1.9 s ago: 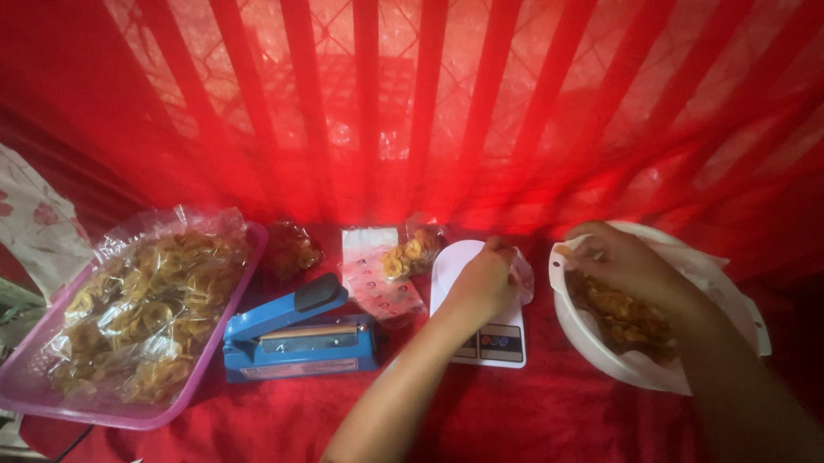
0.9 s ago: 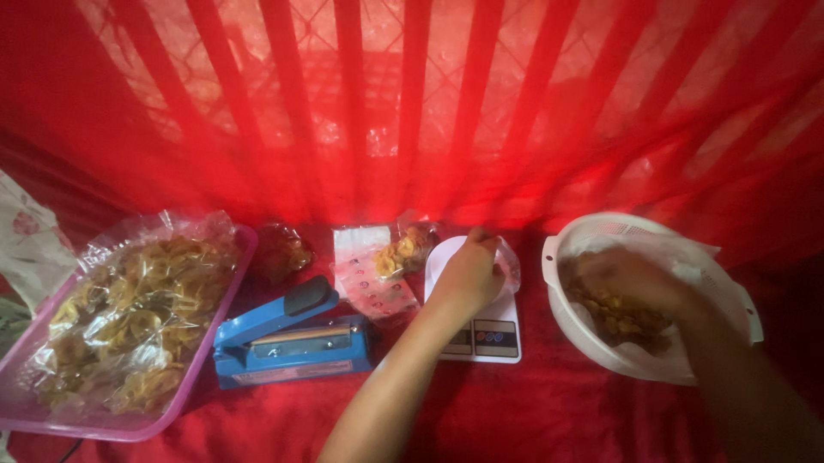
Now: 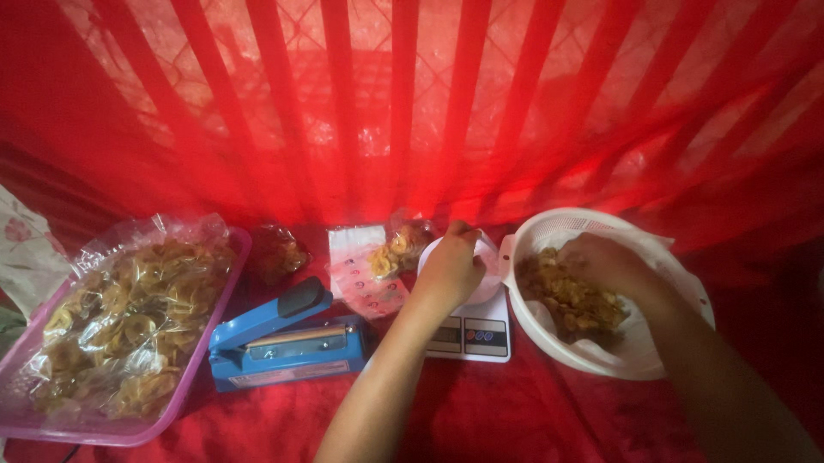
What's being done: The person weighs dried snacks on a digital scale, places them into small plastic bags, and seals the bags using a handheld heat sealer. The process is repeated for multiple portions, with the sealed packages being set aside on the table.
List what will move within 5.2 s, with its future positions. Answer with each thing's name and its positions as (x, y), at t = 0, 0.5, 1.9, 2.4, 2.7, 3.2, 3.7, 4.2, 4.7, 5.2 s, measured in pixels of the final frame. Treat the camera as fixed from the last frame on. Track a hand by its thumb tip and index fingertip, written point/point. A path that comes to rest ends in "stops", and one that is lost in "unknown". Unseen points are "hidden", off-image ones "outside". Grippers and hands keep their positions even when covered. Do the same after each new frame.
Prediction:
right hand: (559, 267)/(558, 260) (560, 270)/(561, 264) (510, 234)/(501, 227) (574, 280)/(571, 281) (570, 264)/(564, 259) (569, 283)/(556, 270) (578, 273)/(562, 263) (576, 266)/(570, 263) (550, 281)/(542, 274) (539, 287)/(538, 275)

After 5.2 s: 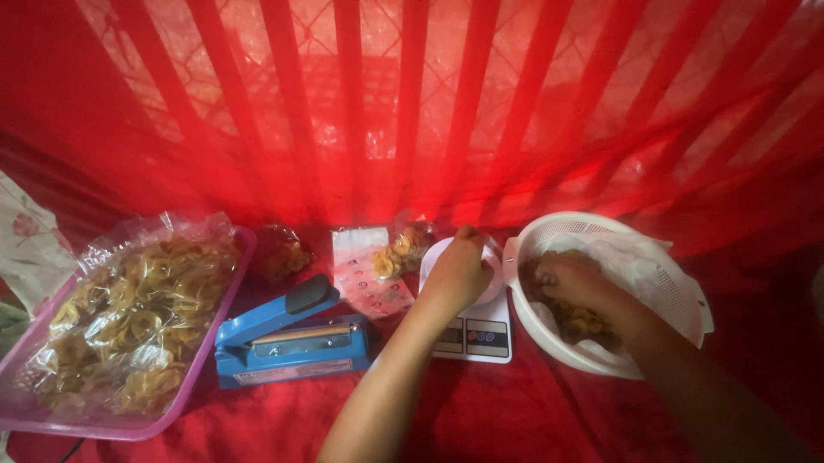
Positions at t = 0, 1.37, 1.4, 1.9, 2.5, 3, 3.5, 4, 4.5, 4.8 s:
left hand: (480, 267)/(488, 245) (485, 267)/(492, 243) (485, 267)/(492, 243) (485, 264)/(493, 242) (485, 265)/(492, 243) (494, 267)/(502, 249) (492, 268)/(504, 257) (494, 270)/(503, 251) (511, 277)/(509, 261) (505, 276)/(509, 262)
right hand: (541, 289)/(540, 278) (590, 316)/(582, 310) (585, 324)/(577, 317) (605, 295)/(595, 285) (581, 303)/(581, 304) (562, 267)/(568, 265) (560, 278)/(558, 270) (598, 300)/(599, 296) (604, 288)/(605, 287) (527, 252)/(523, 249)

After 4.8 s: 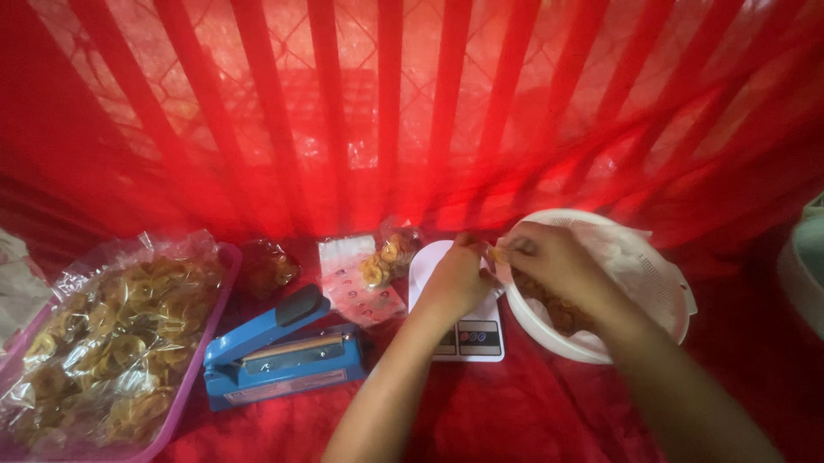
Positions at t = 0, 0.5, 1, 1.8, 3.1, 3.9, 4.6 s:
left hand: (488, 278)/(490, 264) (474, 263)/(471, 244) (475, 269)/(487, 256) (472, 266)/(479, 244) (471, 269)/(485, 254) (475, 270)/(480, 247) (480, 273)/(486, 248)
right hand: (507, 253)/(503, 250) (479, 269)/(476, 263) (499, 265)/(499, 265) (559, 298)/(558, 294) (569, 320)/(574, 308) (598, 287)/(591, 278) (575, 286)/(576, 283)

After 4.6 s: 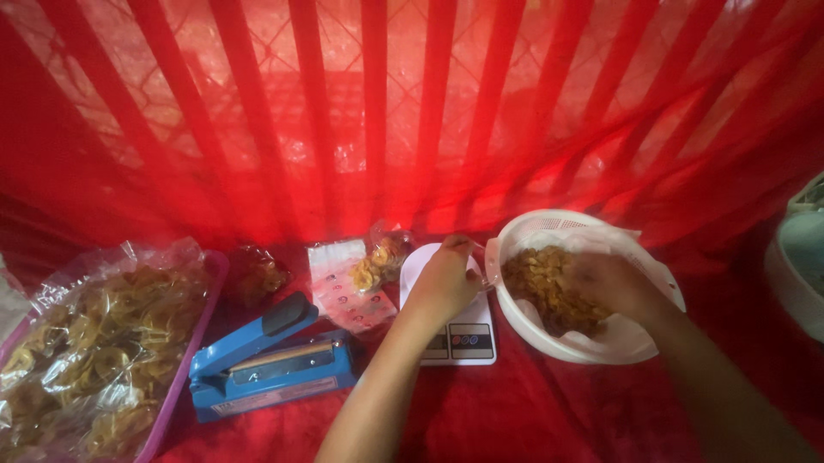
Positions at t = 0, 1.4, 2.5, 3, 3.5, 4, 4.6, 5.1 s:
dried banana chip: hidden hidden hidden (551, 263) (471, 262) (476, 269) stops
left hand: (469, 272)/(475, 247) (465, 272)/(470, 251) (472, 274)/(478, 262) (478, 269)/(483, 263) (481, 270)/(483, 259) (482, 271)/(483, 260) (484, 268)/(484, 261) (490, 274)/(484, 264)
right hand: (564, 282)/(565, 279) (575, 285)/(583, 284) (529, 250)/(530, 249) (557, 264)/(559, 260) (533, 239)/(531, 236) (585, 278)/(592, 274) (550, 249)/(553, 247) (576, 270)/(577, 263)

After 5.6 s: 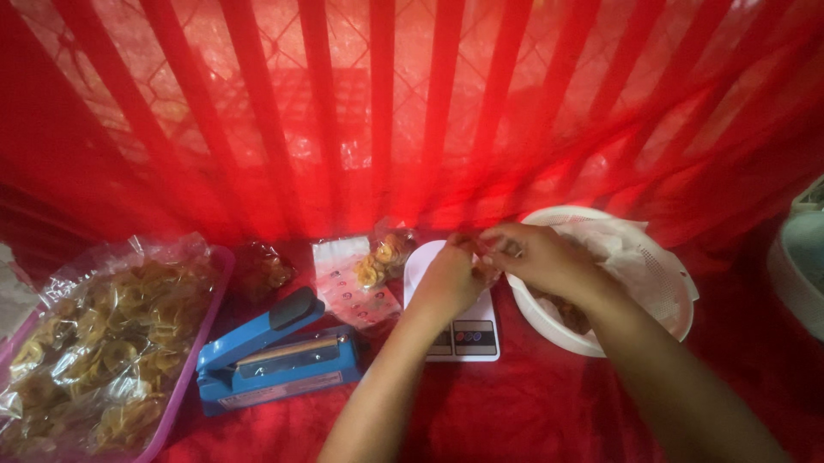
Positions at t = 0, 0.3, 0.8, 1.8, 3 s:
small clear plastic bag: (484, 266) (466, 260) (473, 263) (486, 269) (497, 275)
dried banana chip: hidden hidden hidden (545, 254) (516, 263)
left hand: (495, 267)/(483, 254) (467, 261)/(475, 256) (469, 265)/(468, 244) (490, 274)/(487, 264) (509, 283)/(499, 274)
right hand: (493, 258)/(487, 242) (560, 263)/(559, 257) (585, 264)/(585, 262) (558, 248)/(558, 247) (522, 263)/(521, 259)

